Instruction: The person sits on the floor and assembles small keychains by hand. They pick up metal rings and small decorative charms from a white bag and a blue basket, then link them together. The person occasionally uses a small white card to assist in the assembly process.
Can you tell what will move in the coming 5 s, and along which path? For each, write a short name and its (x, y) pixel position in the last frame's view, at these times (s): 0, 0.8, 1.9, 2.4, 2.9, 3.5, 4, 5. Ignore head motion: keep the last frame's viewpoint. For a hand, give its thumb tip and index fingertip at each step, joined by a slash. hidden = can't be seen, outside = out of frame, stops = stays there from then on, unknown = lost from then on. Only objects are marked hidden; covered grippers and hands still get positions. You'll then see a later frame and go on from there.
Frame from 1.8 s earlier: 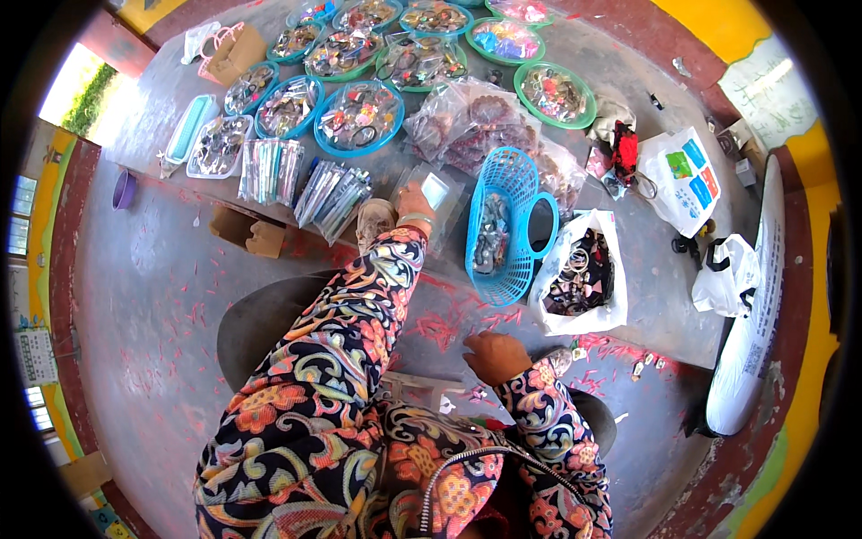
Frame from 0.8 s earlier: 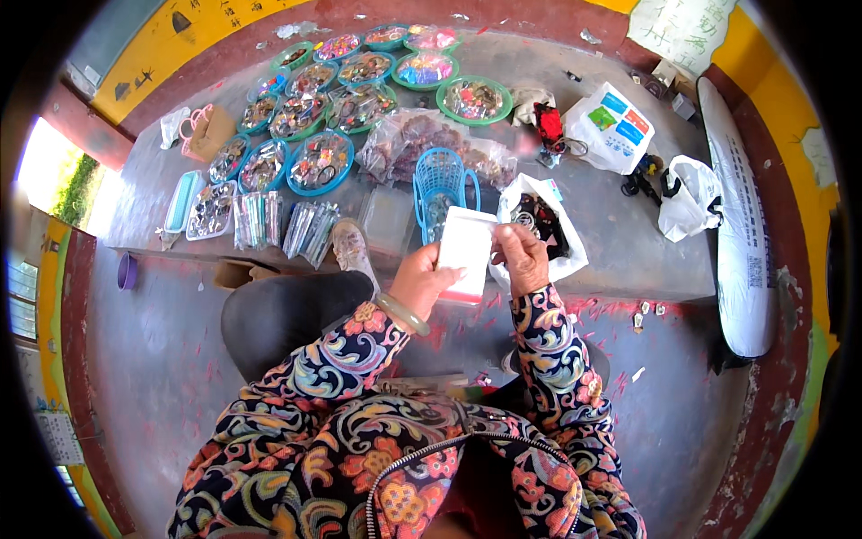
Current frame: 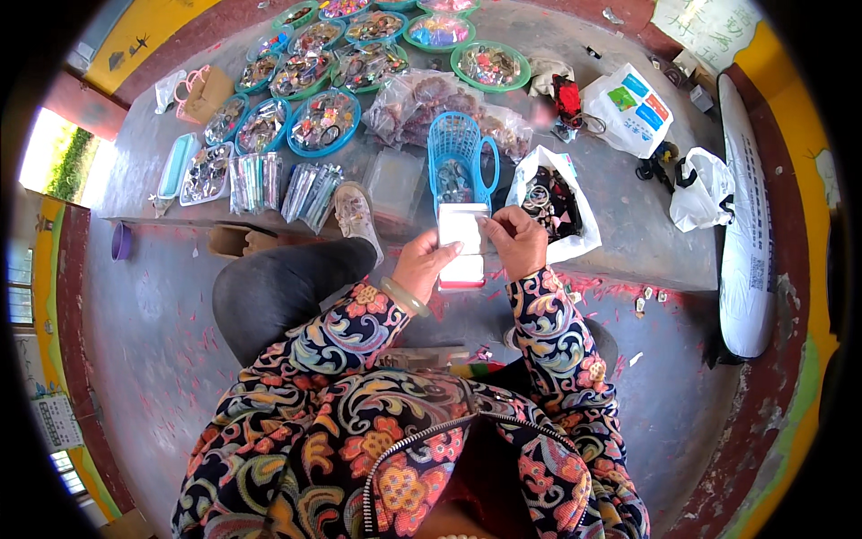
white stack of small plastic bags with red edge: (462, 245) (465, 248) (460, 246) (464, 251) (464, 253) (462, 253) (466, 257) (403, 202)
single small clear plastic bag with red strip: hidden hidden hidden hidden hidden hidden (481, 249) (508, 212)
left hand: (459, 246)/(463, 235) (459, 244)/(466, 235) (461, 252)/(464, 233) (466, 264)/(469, 237) (466, 270)/(471, 238) (462, 264)/(469, 239) (470, 277)/(475, 235) (407, 207)/(407, 194)
right hand: (487, 221)/(494, 225) (492, 222)/(500, 223) (484, 232)/(484, 215) (486, 230)/(485, 226) (488, 229)/(489, 223) (489, 240)/(483, 227) (487, 230)/(487, 223) (552, 196)/(549, 197)

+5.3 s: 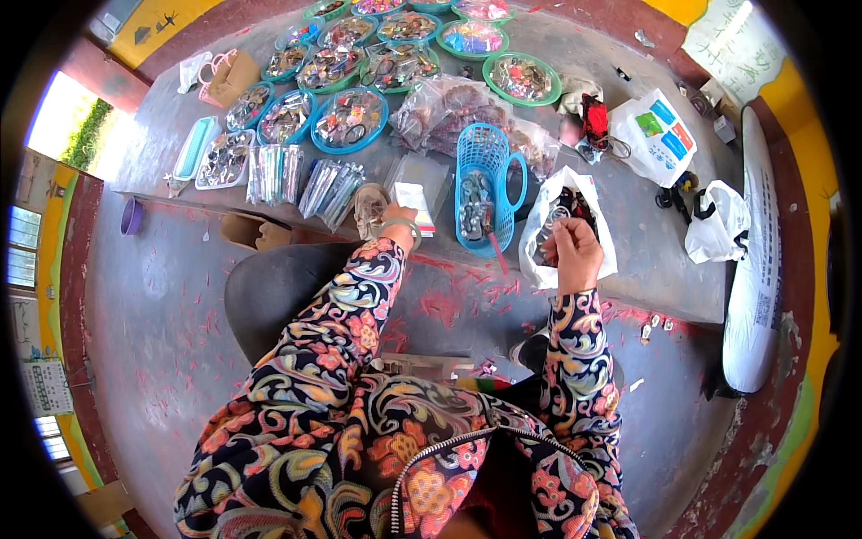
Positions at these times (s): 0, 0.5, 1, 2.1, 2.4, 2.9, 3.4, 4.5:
white stack of small plastic bags with red edge: (412, 206) (421, 196) (436, 178) stops
single small clear plastic bag with red strip: (517, 241) (523, 242) (559, 227) (556, 190) (562, 189) (561, 196) (552, 205) (554, 193)
left hand: (423, 209)/(418, 204) (442, 162)/(436, 153) (556, 212)/(567, 212) (540, 198)/(549, 187) (538, 215)/(547, 200) (554, 205)/(557, 195) (541, 189)/(551, 185) (531, 186)/(522, 183)
right hand: (563, 228)/(560, 230) (565, 227)/(560, 231) (564, 234)/(552, 239) (560, 221)/(553, 217) (565, 219)/(566, 221) (579, 214)/(591, 216) (575, 217)/(581, 216) (581, 205)/(575, 204)

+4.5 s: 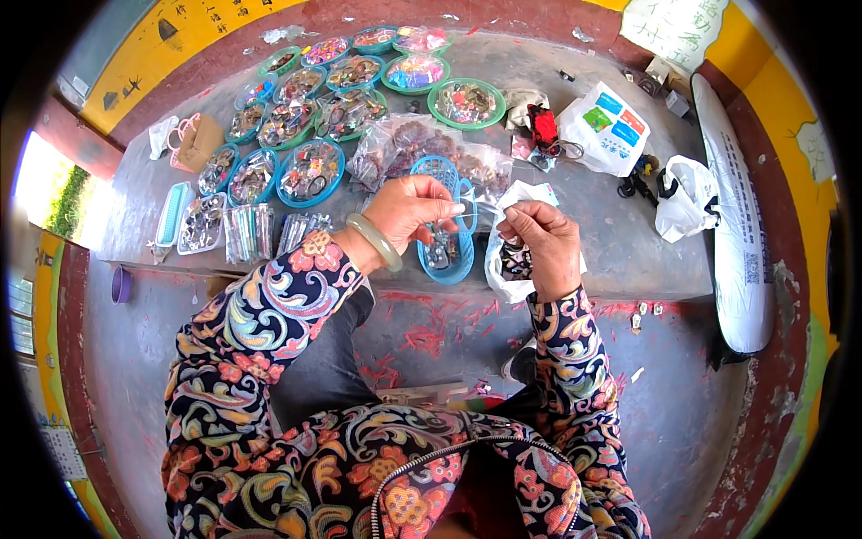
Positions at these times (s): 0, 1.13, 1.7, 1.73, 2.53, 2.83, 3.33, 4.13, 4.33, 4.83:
single small clear plastic bag with red strip: (482, 209) (477, 216) (476, 225) (478, 227) (460, 209) (455, 208) (456, 242) (457, 239) (457, 239) (462, 228)
left hand: (457, 207)/(450, 206) (461, 208)/(448, 216) (462, 236)/(451, 240) (461, 235)/(451, 239) (437, 187)/(437, 190) (436, 195)/(433, 190) (451, 240)/(457, 227) (452, 234)/(461, 221) (454, 237)/(464, 221) (448, 226)/(448, 221)
right hand: (511, 213)/(507, 213) (505, 219)/(503, 213) (507, 214)/(491, 222) (507, 215)/(491, 221) (506, 210)/(489, 215) (483, 235)/(485, 220) (466, 257)/(469, 240) (455, 264)/(461, 258) (454, 262)/(459, 258) (489, 220)/(479, 228)

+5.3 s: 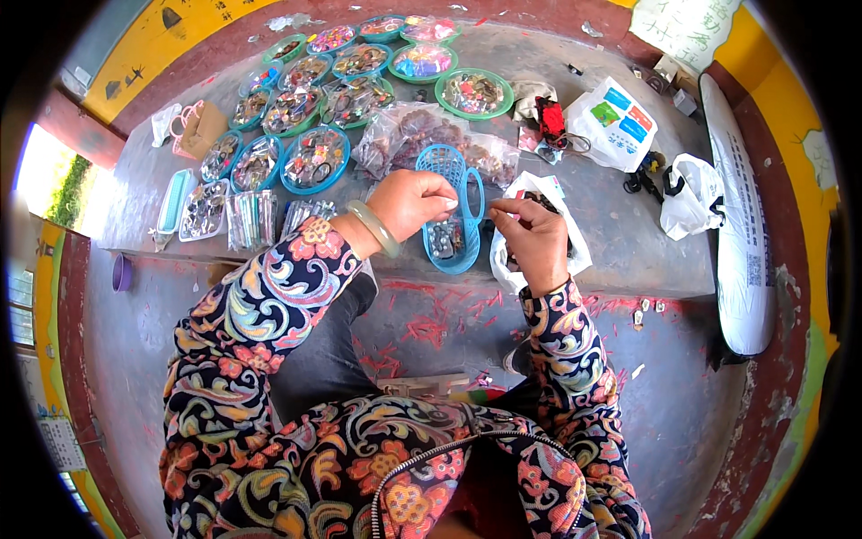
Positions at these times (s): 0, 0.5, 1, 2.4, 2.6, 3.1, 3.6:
single small clear plastic bag with red strip: (470, 212) (469, 218) (459, 226) (467, 215) (468, 212) (459, 192) (458, 203)
left hand: (450, 204)/(454, 205) (462, 220)/(473, 211) (460, 237)/(479, 209) (461, 209)/(469, 207) (461, 209)/(468, 204) (448, 196)/(455, 190) (446, 206)/(451, 199)
right hand: (495, 217)/(496, 206) (488, 227)/(478, 218) (480, 239)/(464, 224) (467, 243)/(467, 233) (468, 250)/(465, 222) (568, 213)/(565, 215) (506, 252)/(514, 252)

